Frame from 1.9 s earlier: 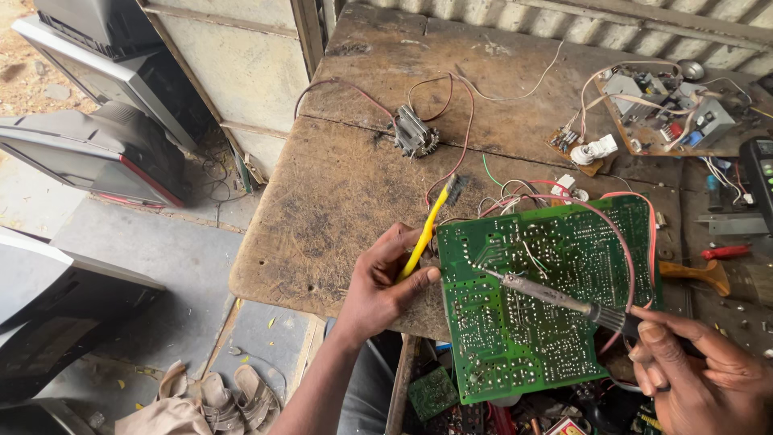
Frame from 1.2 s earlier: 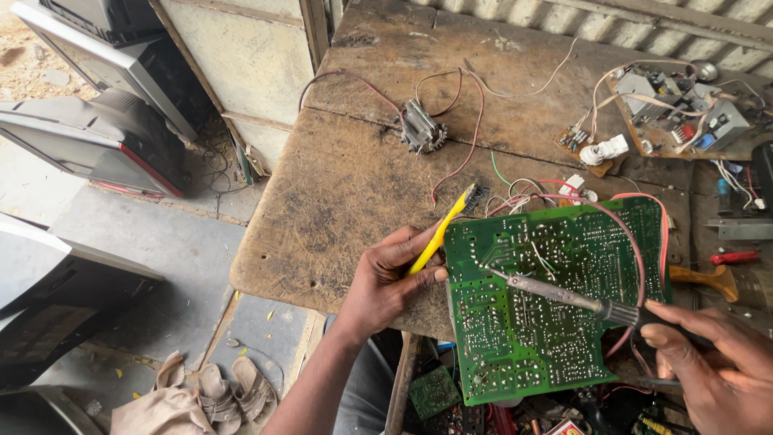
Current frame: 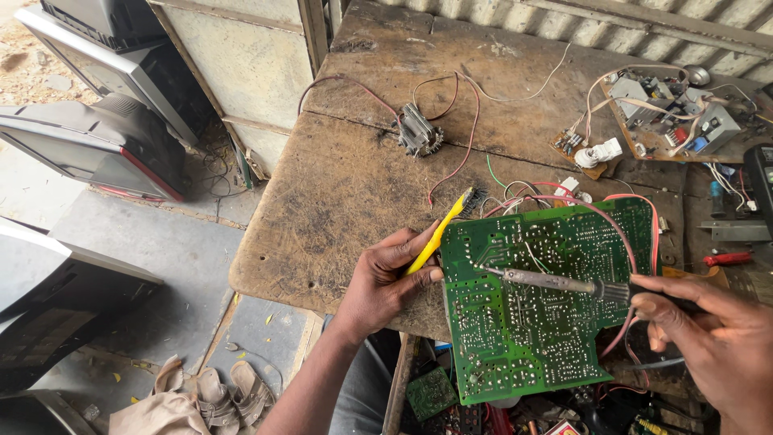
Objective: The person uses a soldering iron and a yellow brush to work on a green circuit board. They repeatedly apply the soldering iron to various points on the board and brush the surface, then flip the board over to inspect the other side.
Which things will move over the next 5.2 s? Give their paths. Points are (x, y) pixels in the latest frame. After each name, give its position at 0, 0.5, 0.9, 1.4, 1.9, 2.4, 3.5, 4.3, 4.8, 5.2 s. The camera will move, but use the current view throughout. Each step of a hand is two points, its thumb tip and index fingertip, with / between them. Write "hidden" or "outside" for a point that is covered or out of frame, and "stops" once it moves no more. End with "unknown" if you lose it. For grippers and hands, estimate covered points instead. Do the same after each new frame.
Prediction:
soldering iron: (600, 289) (597, 293) (592, 293) (593, 290) (591, 285) (591, 287) (590, 247) (586, 274) (637, 271) (717, 287)
yellow toothbrush: (440, 231) (438, 230) (436, 227) (433, 231) (431, 228) (434, 227) (434, 225) (468, 261) (480, 312) (498, 310)
left hand: (444, 279)/(445, 228) (442, 279)/(444, 228) (440, 279)/(440, 230) (437, 278)/(436, 226) (434, 274)/(434, 223) (438, 276)/(443, 232) (439, 276)/(439, 224) (444, 344)/(453, 275) (451, 372)/(480, 319) (449, 386)/(461, 386)
right hand: (645, 300)/(643, 275) (638, 305)/(640, 279) (632, 306)/(634, 281) (629, 303)/(628, 279) (629, 296)/(628, 270) (627, 301)/(627, 275) (635, 243)/(629, 223) (631, 284)/(630, 263) (696, 297)/(697, 276) outside

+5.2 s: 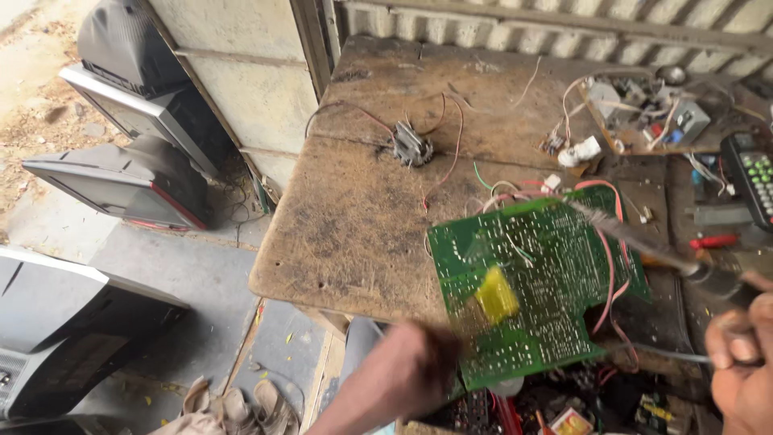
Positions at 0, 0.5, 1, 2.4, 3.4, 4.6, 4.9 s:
soldering iron: (694, 271) (604, 294) (576, 299) (579, 283) (579, 292) (553, 344) (553, 342)
yellow toothbrush: (488, 302) (403, 221) (414, 226) (427, 233) stops
left hand: (448, 376)/(457, 373) (406, 277)/(403, 246) (431, 274)/(427, 230) (435, 275)/(437, 238) stops
right hand: (771, 309)/(749, 294) (657, 310)/(649, 296) (623, 304)/(613, 290) (632, 289)/(624, 265) (622, 305)/(616, 279) (585, 377)/(587, 352) (579, 372)/(584, 342)

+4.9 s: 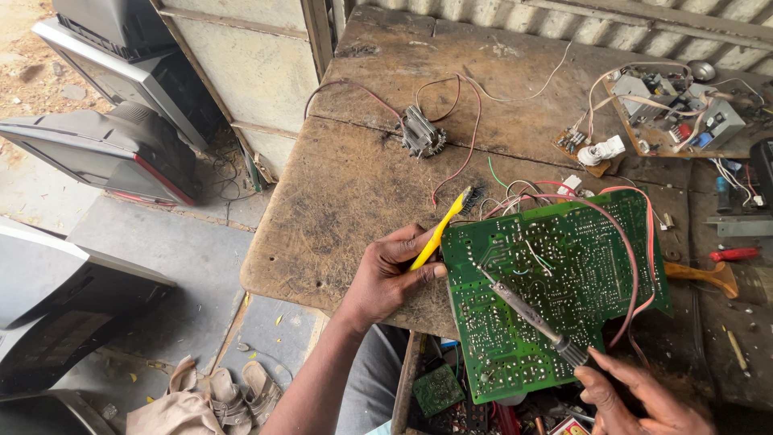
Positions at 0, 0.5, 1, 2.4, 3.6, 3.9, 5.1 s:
soldering iron: (563, 344) (554, 345) (564, 334) (600, 372) (581, 331) (578, 331) (585, 307)
yellow toothbrush: (441, 228) (437, 230) (437, 226) (487, 315) (401, 217) (420, 230) (435, 242)
left hand: (447, 275)/(450, 235) (445, 276)/(449, 239) (441, 269)/(441, 227) (456, 361)/(466, 308) (428, 261)/(416, 224) (441, 284)/(435, 236) (443, 292)/(443, 232)
right hand: (590, 378)/(596, 346) (583, 378)/(589, 351) (589, 364)/(593, 341) (654, 371)/(656, 348) (632, 358)/(626, 338) (625, 358)/(618, 347) (621, 320)/(621, 299)

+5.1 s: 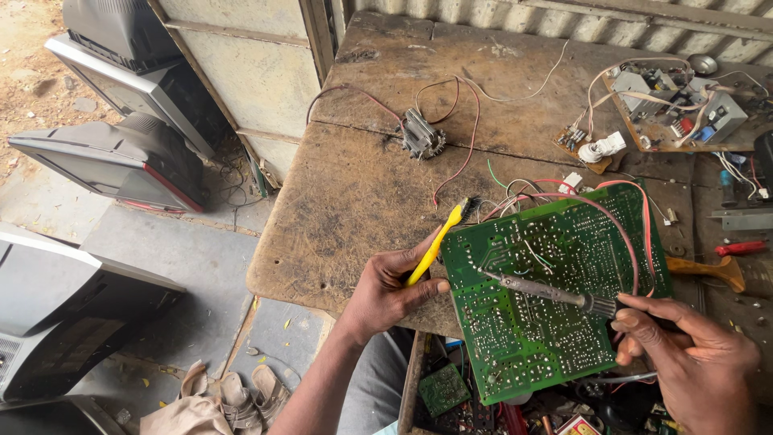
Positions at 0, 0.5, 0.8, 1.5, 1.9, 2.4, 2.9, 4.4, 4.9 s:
soldering iron: (589, 303) (585, 308) (583, 309) (581, 311) (607, 332) (676, 337) (604, 323) (590, 310) (590, 292)
yellow toothbrush: (437, 242) (436, 241) (436, 239) (473, 262) (488, 311) (477, 272) (410, 203) (427, 234) (427, 233)
left hand: (447, 291)/(444, 232) (446, 290)/(442, 232) (434, 279)/(434, 235) (468, 359)/(452, 279) (464, 366)/(483, 312) (457, 356)/(458, 290) (418, 246)/(418, 225) (440, 271)/(445, 235) (441, 270)/(445, 236)
right hand: (626, 316)/(625, 294) (625, 324)/(626, 305) (621, 326)/(621, 307) (618, 330)/(619, 309) (681, 357)/(670, 346) (749, 391)/(736, 386) (656, 348)/(648, 338) (643, 328)/(644, 306) (652, 317)/(641, 284)

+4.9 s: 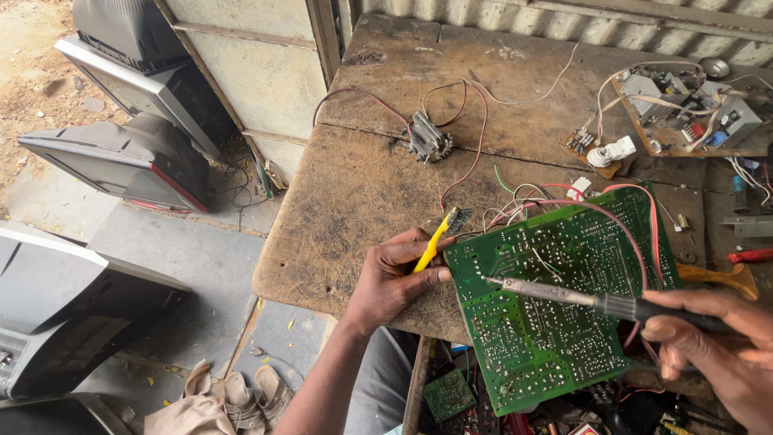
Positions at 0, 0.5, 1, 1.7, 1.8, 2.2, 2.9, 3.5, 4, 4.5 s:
soldering iron: (600, 303) (598, 310) (597, 323) (581, 343) (575, 349) (563, 357) (570, 347) stops
yellow toothbrush: (435, 240) (434, 239) (435, 240) (435, 240) (435, 240) (436, 240) (435, 240) (429, 230) (485, 273) (479, 290)
left hand: (449, 279)/(453, 244) (449, 279)/(453, 244) (450, 279)/(453, 243) (451, 279)/(454, 241) (452, 280)/(454, 241) (452, 279)/(455, 241) (449, 279)/(453, 242) (425, 274)/(418, 231) (451, 354)/(459, 288) (452, 381)/(456, 306)
right hand: (665, 331)/(654, 297) (663, 337)/(648, 306) (653, 353)/(642, 328) (619, 376)/(622, 347) (608, 383)/(612, 352) (596, 394)/(595, 364) (599, 379)/(603, 355) (597, 378)/(605, 349) (600, 378)/(604, 353) (602, 380)/(607, 359)

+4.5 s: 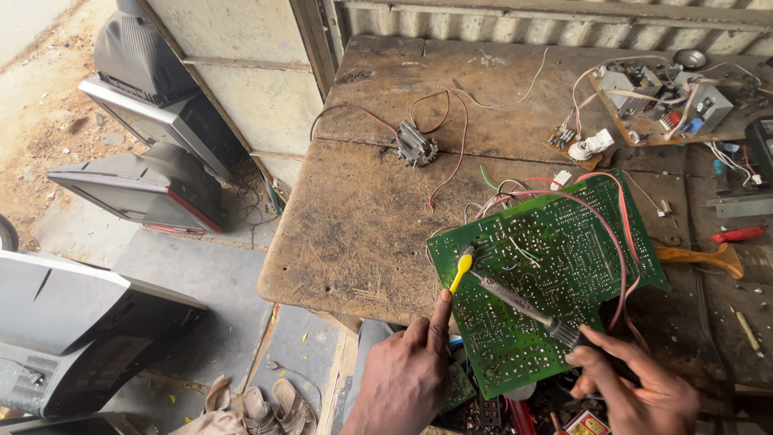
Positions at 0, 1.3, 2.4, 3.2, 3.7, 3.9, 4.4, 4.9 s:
soldering iron: (556, 326) (609, 272) (590, 247) (591, 242) (577, 225) (563, 213) (550, 201) (543, 199)
yellow toothbrush: (460, 274) (422, 219) stops
left hand: (440, 361)/(439, 290) (431, 264)/(427, 253) stops
right hand: (590, 359)/(594, 339) (668, 274)/(657, 260) (643, 236)/(631, 224) (643, 224)/(630, 213) (625, 206)/(613, 188) (605, 191)/(592, 178) (585, 175)/(570, 167) (576, 170)/(564, 164)

